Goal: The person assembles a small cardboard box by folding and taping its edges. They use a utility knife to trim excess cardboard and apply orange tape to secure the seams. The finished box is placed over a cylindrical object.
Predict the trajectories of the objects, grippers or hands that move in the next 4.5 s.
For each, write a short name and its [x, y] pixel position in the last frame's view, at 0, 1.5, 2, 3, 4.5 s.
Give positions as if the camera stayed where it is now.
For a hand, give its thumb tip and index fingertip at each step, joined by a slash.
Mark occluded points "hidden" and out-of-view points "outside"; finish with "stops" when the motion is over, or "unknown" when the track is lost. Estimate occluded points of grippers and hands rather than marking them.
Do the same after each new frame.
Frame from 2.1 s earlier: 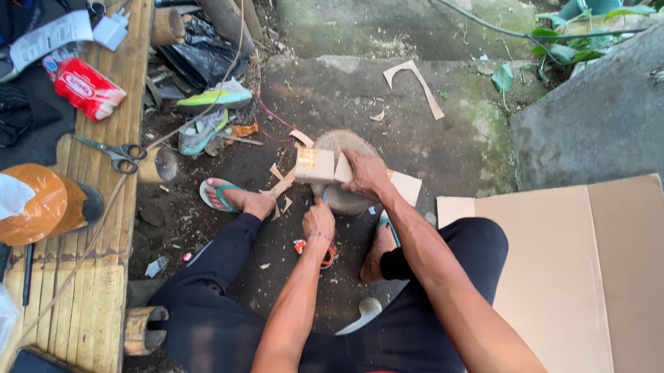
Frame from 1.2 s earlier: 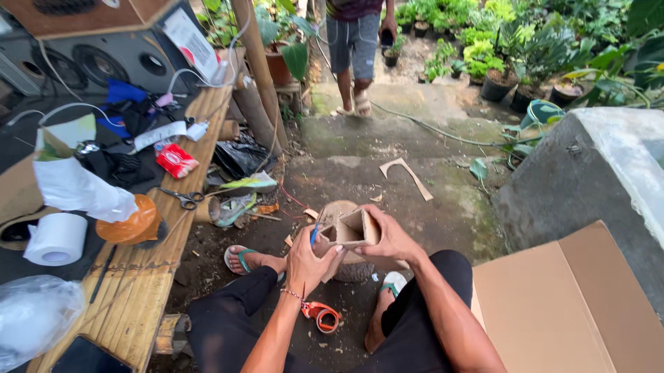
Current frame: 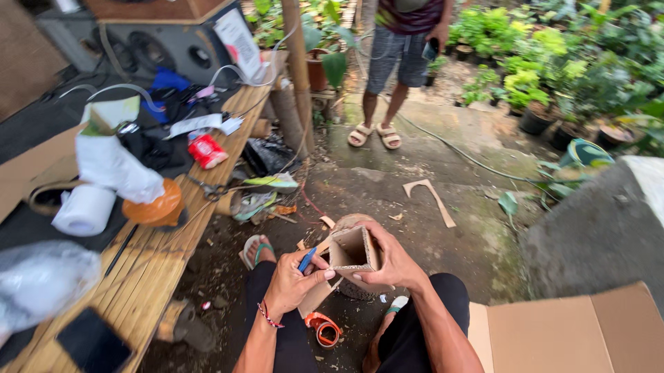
long cardboard sleeve: [353, 252] [400, 245] [404, 249] stops
blue utility knife: [307, 260] [249, 354] hidden hidden hidden
short cardboard sleeve offcut: [317, 292] [260, 354] hidden hidden hidden
left hand: [332, 273]/[326, 272] [257, 354]/[247, 351] [273, 358]/[263, 350] [216, 288]/[201, 277] [188, 216]/[113, 212]
right hand: [358, 277]/[354, 228] [397, 263]/[408, 224] [399, 268]/[410, 227] [401, 269]/[413, 230] [402, 271]/[415, 230]

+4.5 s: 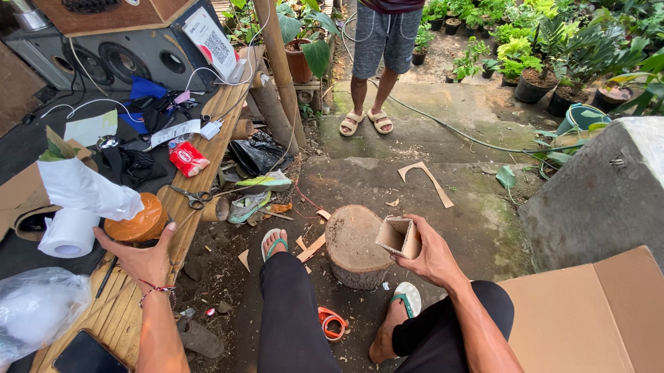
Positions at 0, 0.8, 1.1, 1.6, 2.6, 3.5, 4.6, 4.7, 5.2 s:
long cardboard sleeve: [398, 238] [399, 241] [399, 240] [399, 239] [397, 240] [393, 234] [457, 211] [455, 210] [437, 208]
wrapped plant in taped black pot: [133, 218] [133, 217] [134, 219] [123, 225] [121, 226] [267, 260] [360, 239] [362, 240] [367, 245]
left hand: [174, 227]/[96, 231] [174, 223]/[102, 229] [174, 224]/[116, 233] [162, 226]/[111, 240] [161, 226]/[108, 240] [272, 292]/[236, 242] [374, 262]/[345, 229] [377, 261]/[348, 230] [351, 277]/[344, 233]
right hand: [394, 258]/[404, 215] [393, 261]/[404, 218] [394, 260]/[404, 218] [394, 261]/[405, 218] [392, 261]/[403, 218] [380, 248]/[399, 205] [517, 218]/[489, 209] [516, 215]/[486, 207] [499, 207]/[482, 194]

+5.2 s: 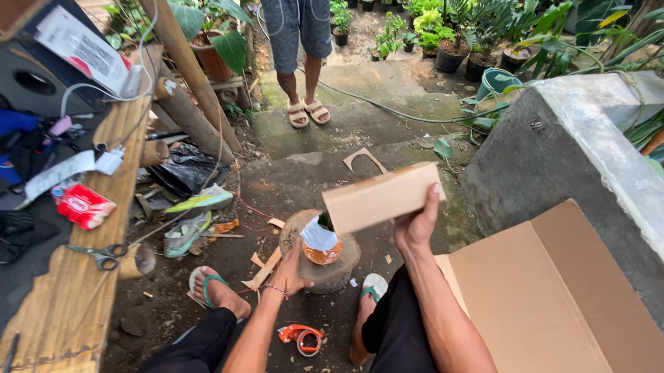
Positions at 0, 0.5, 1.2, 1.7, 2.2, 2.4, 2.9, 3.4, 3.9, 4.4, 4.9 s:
long cardboard sleeve: [382, 198] [349, 239] [331, 242] [339, 268] [332, 274] [331, 273] [220, 208] [229, 208] [272, 208] [287, 207] [303, 204]
wrapped plant in taped black pot: [322, 245] [319, 214] [319, 214] [319, 214] [319, 214] [319, 214] [319, 214] [312, 239] [309, 247] [313, 250] [315, 249]
left hand: [311, 281]/[295, 238] [342, 302]/[288, 216] [331, 271]/[303, 217] [335, 270]/[306, 229] [326, 264]/[311, 223] [322, 266]/[305, 225] [245, 219]/[233, 205] [244, 210]/[247, 200] [308, 231]/[293, 212] [316, 234]/[295, 209] [322, 234]/[286, 204]
right hand: [439, 187]/[421, 176] [356, 254]/[393, 190] [331, 287]/[318, 212] [335, 272]/[330, 227] [321, 263]/[330, 228] [319, 260]/[325, 221] [328, 240]/[339, 194] [307, 231]/[337, 192] [306, 238]/[309, 216] [305, 242]/[310, 218] [309, 245]/[317, 221]

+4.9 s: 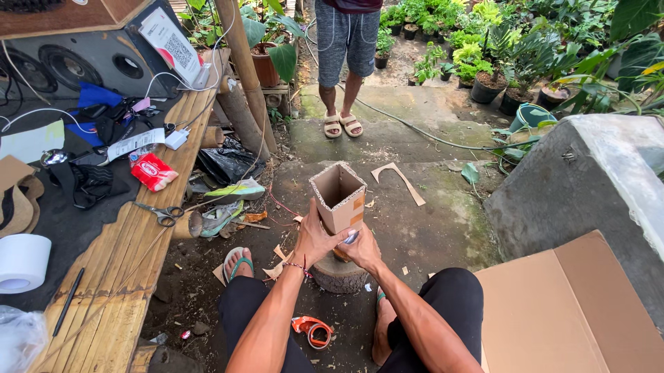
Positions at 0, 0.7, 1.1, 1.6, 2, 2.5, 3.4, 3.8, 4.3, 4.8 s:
long cardboard sleeve: [339, 202] [346, 211] [348, 219] stops
wrapped plant in taped black pot: [348, 242] [349, 252] [348, 219] [355, 213] stops
left hand: [353, 232]/[324, 199] [360, 240]/[336, 209] [361, 246]/[340, 213] [359, 253]/[339, 221] [356, 256]/[337, 224] [357, 255]/[338, 225] [351, 264]/[337, 226] stops
right hand: [337, 242]/[347, 222] [344, 250]/[354, 224] [344, 259]/[357, 229] [346, 267]/[345, 240] [344, 267]/[348, 228] [348, 271]/[353, 227] [354, 278]/[359, 233] [358, 265]/[365, 225] [345, 257]/[364, 207] [338, 244]/[360, 222]

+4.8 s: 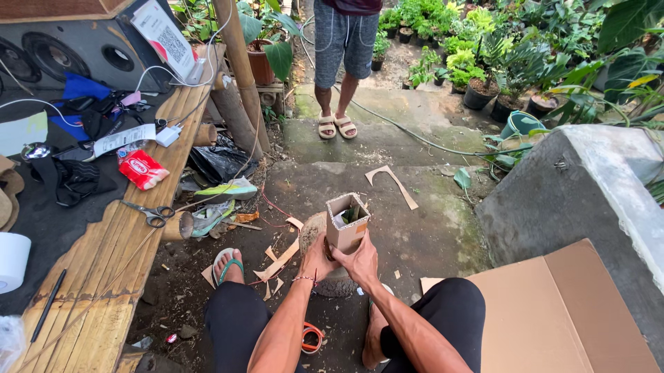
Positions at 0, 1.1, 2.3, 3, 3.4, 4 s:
long cardboard sleeve: [347, 224] [359, 208] [342, 252] [344, 252] [347, 254] [339, 255]
wrapped plant in taped black pot: [348, 216] [336, 248] [334, 227] [334, 222] [348, 217] [344, 219]
left hand: [344, 263]/[330, 230] [350, 261]/[324, 231] [349, 243]/[323, 202] [351, 243]/[318, 204] [363, 240]/[329, 203] [353, 244]/[328, 206]
right hand: [333, 248]/[354, 225] [341, 235]/[361, 225] [360, 237]/[318, 241] [356, 239]/[338, 266] [339, 247]/[358, 220] [343, 254]/[345, 222]

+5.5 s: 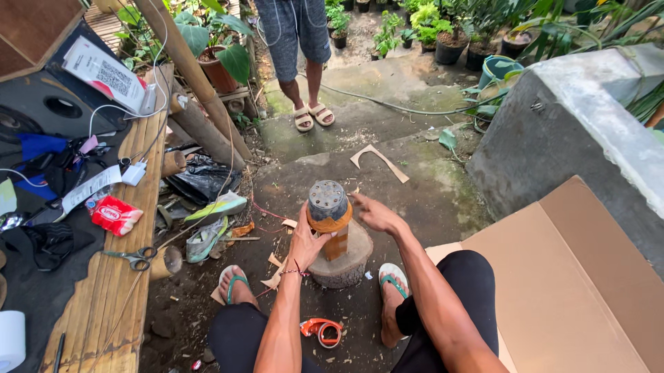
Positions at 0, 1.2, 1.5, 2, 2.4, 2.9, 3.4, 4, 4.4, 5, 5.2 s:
orange tape dispenser: [324, 332] [324, 332] [324, 332] [324, 332] [324, 332] [324, 332] [324, 332] [324, 332] [313, 323] [308, 309] [265, 240]
left hand: [334, 233]/[308, 198] [341, 239]/[314, 197] [343, 234]/[312, 197] [345, 235]/[313, 198] [344, 237]/[314, 199] [343, 238]/[315, 200] [337, 240]/[308, 196] [303, 277]/[289, 280] [335, 316]/[331, 332] [301, 293]/[307, 304] [253, 247]/[264, 244]
right hand: [362, 217]/[348, 193] [328, 222]/[335, 192] [327, 228]/[332, 191] [342, 240]/[339, 208] [342, 239]/[338, 209] [372, 192]/[365, 178] [334, 207]/[332, 201] [336, 214]/[334, 208] [334, 211]/[333, 207] [338, 211]/[338, 207] [336, 207]/[338, 197]

